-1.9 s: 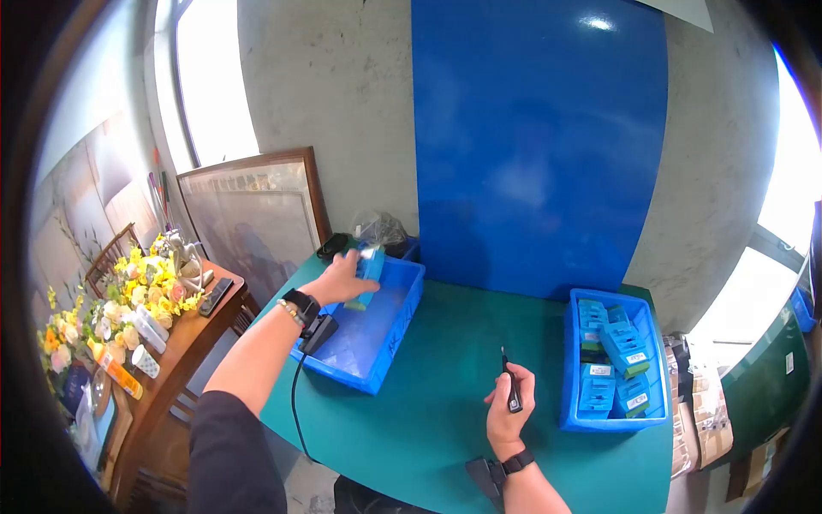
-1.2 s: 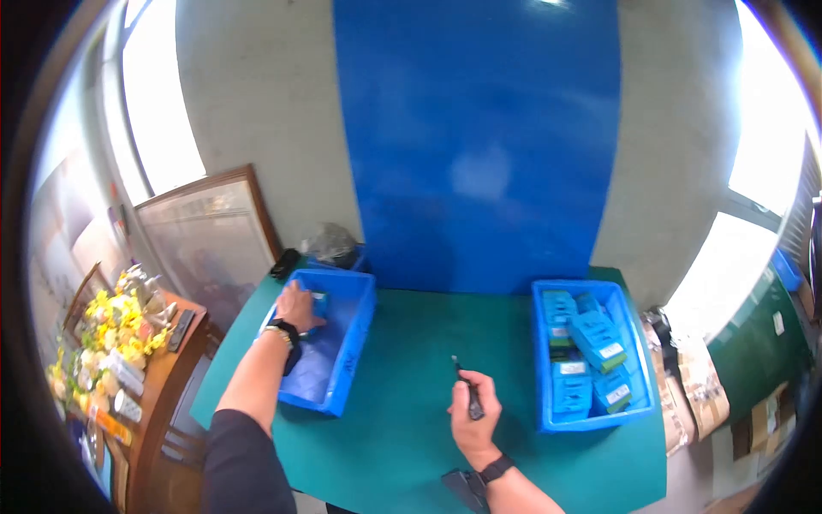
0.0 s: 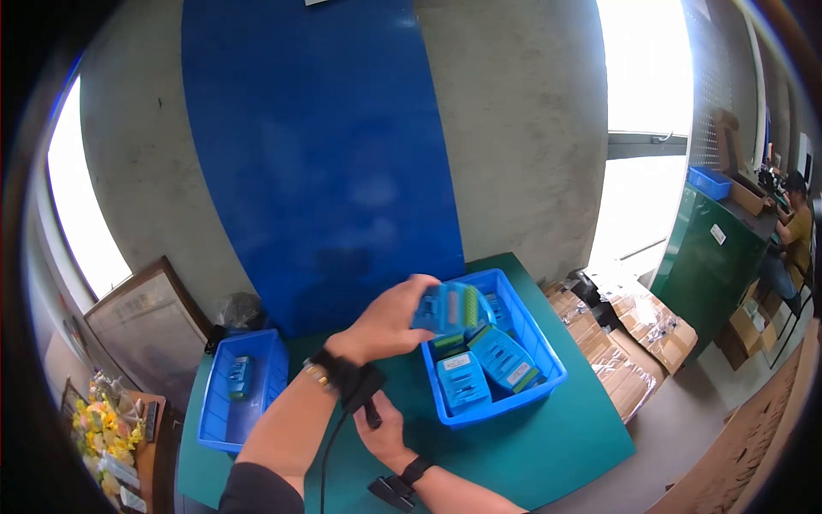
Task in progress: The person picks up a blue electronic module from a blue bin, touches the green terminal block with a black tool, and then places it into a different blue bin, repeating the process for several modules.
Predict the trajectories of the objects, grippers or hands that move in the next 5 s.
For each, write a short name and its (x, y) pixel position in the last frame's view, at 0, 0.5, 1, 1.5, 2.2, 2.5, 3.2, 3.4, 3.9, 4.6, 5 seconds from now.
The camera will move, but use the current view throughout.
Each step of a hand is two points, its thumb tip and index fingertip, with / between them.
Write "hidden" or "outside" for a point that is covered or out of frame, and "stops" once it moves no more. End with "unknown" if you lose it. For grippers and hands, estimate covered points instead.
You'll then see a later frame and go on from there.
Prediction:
black pen-like tool: (371, 412) (367, 410) (336, 450) (339, 457) (333, 466) (342, 455) (355, 430) (363, 421) (368, 423) (350, 445) (346, 452)
blue module with green terminals: (446, 310) (307, 398) (311, 408) (307, 410) (312, 409) (311, 409) (313, 406) (327, 414) (330, 395) (307, 396) (312, 401)
left hand: (429, 339)/(438, 291) (300, 399)/(308, 391) (283, 388)/(310, 397) (287, 394)/(309, 399) (291, 394)/(313, 400) (285, 392)/(311, 402) (306, 403)/(303, 389) (327, 423)/(314, 389) (317, 412)/(338, 407) (278, 396)/(309, 388) (284, 395)/(312, 390)
right hand: (357, 403)/(363, 393) (353, 408)/(358, 398) (327, 439)/(318, 433) (326, 445)/(318, 440) (321, 458)/(312, 454) (328, 444)/(321, 439) (337, 418)/(342, 412) (337, 416)/(350, 410) (340, 415)/(356, 411) (330, 439)/(341, 426) (326, 443)/(336, 433)

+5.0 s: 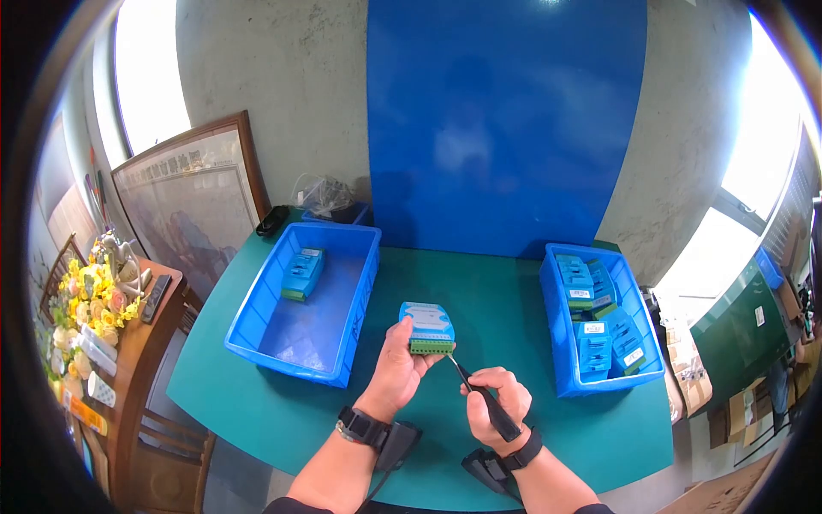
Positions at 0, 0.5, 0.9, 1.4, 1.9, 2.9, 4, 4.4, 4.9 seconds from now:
black pen-like tool: (489, 405) (488, 402) (482, 408) (470, 409) (490, 404) (493, 399) (491, 401) (480, 409) (480, 408)
left hand: (402, 315)/(431, 315) (409, 320)/(423, 317) (421, 326)/(416, 318) (432, 333)/(418, 317) (426, 352)/(417, 312) stops
right hand: (467, 390)/(477, 379) (465, 389)/(473, 380) (457, 395)/(466, 384) (448, 400)/(455, 388) (465, 387)/(466, 392) (470, 381)/(475, 384) (470, 382)/(476, 388) (455, 391)/(462, 396) (457, 390)/(456, 395)

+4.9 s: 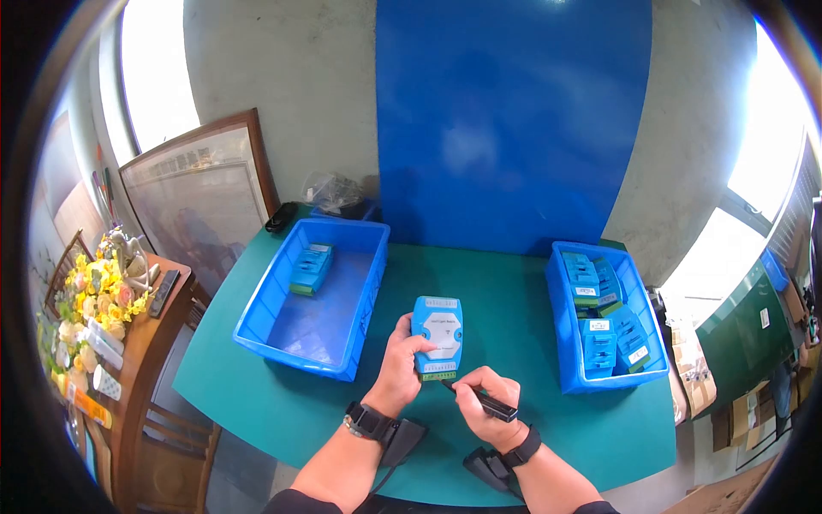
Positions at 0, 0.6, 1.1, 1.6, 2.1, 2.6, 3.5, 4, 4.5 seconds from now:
black pen-like tool: (485, 402) (524, 356) (523, 344) (523, 344) (519, 344) (516, 344) (499, 396) stops
blue module with green terminals: (438, 337) (378, 277) (348, 262) (343, 267) (340, 274) stops
blue module with green terminals: (598, 347) (598, 347) (598, 347) (598, 347) (600, 347) (549, 292) (432, 329) stops
left hand: (429, 344)/(430, 315) (364, 256)/(381, 254) (354, 283)/(346, 250) (372, 248)/(359, 224) (602, 359)/(589, 319) (553, 289)/(529, 266) (404, 302)/(416, 312) (409, 303)/(424, 310) (418, 306)/(432, 309)
right hand: (463, 384)/(462, 389) (522, 338)/(512, 349) (519, 329)/(509, 337) (519, 326)/(508, 334) (514, 336)/(512, 329) (514, 328)/(503, 335) (477, 378)/(486, 375) (477, 377)/(484, 376) (483, 380)/(487, 384)

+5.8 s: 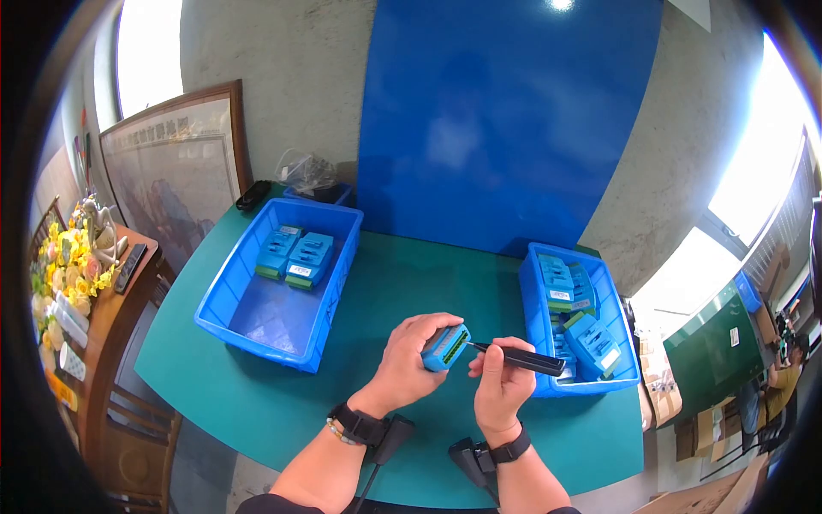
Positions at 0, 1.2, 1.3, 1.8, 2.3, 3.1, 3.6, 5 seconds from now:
black pen-like tool: (516, 357) (505, 380) (500, 378) (510, 377) (483, 394) (492, 391) (504, 373) (502, 356)
blue module with green terminals: (444, 347) (443, 345) (442, 343) (439, 340) (417, 331) (422, 332) (420, 325) (260, 298)
left hand: (442, 365)/(459, 321) (446, 365)/(455, 318) (446, 364)/(454, 318) (450, 363)/(449, 315) (384, 291)/(411, 308) (391, 297)/(419, 314) (380, 289)/(416, 297) (257, 302)/(252, 269)
right hand: (492, 348)/(495, 343) (470, 370)/(480, 363) (464, 368)/(474, 362) (489, 367)/(491, 359) (447, 373)/(467, 371) (458, 366)/(476, 370) (485, 351)/(493, 350) (480, 333)/(485, 339)

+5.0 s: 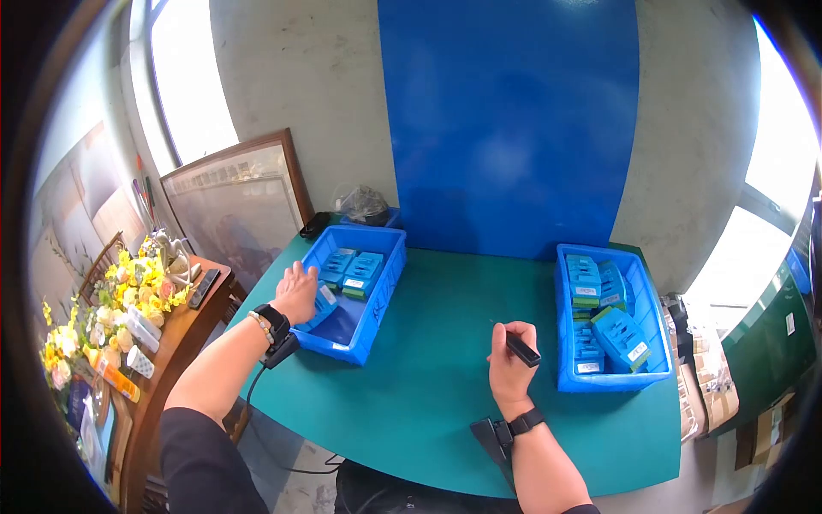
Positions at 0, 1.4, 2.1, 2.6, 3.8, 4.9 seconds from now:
black pen-like tool: (519, 347) hidden (531, 340) (509, 349) (469, 385) (469, 384)
blue module with green terminals: (622, 338) (637, 337) (474, 338) (458, 326) (436, 323) (431, 321)
left hand: (315, 307)/(310, 282) (615, 347)/(646, 313) (465, 367)/(460, 308) (432, 315)/(467, 316) (405, 300)/(435, 312) (401, 299)/(429, 309)
right hand: (497, 326)/(503, 332) (478, 342)/(490, 324) (511, 321)/(503, 323) (484, 334)/(495, 325) (455, 369)/(457, 360) (454, 368)/(456, 359)

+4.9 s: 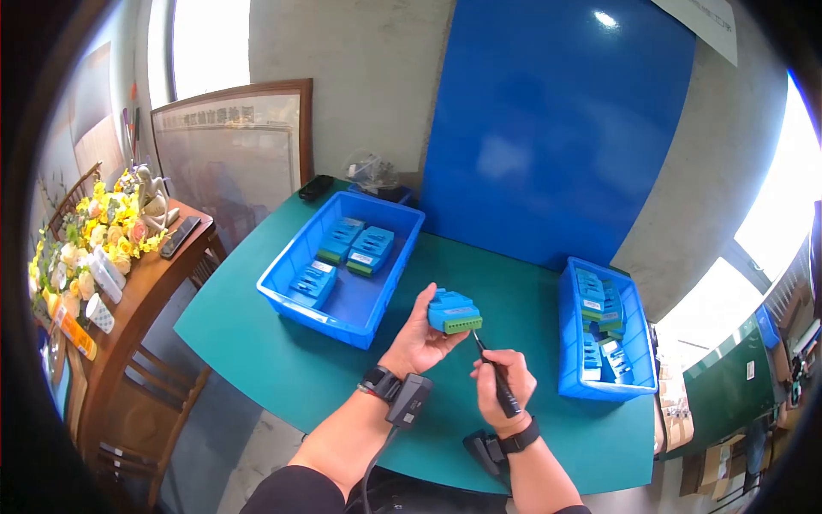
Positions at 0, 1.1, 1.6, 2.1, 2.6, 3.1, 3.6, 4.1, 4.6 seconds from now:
black pen-like tool: (498, 380) (494, 388) (499, 388) (512, 380) (514, 364) (517, 350) (517, 350) (509, 347) (520, 372)
blue module with green terminals: (453, 312) (455, 317) (454, 317) (456, 316) (454, 313) (476, 318) (480, 312) (473, 325) (460, 314)
left hand: (431, 285)/(455, 299) (445, 289)/(459, 302) (443, 289)/(456, 302) (440, 290)/(454, 303) (448, 296)/(457, 298) (473, 329)/(477, 308) (436, 281)/(481, 300) (446, 295)/(471, 302) (457, 314)/(434, 289)
right hand: (484, 363)/(488, 354) (477, 370)/(479, 362) (482, 370)/(484, 362) (499, 359)/(501, 354) (502, 347)/(509, 338) (493, 337)/(507, 327) (494, 342)/(512, 330) (492, 342)/(507, 326) (508, 351)/(508, 349)

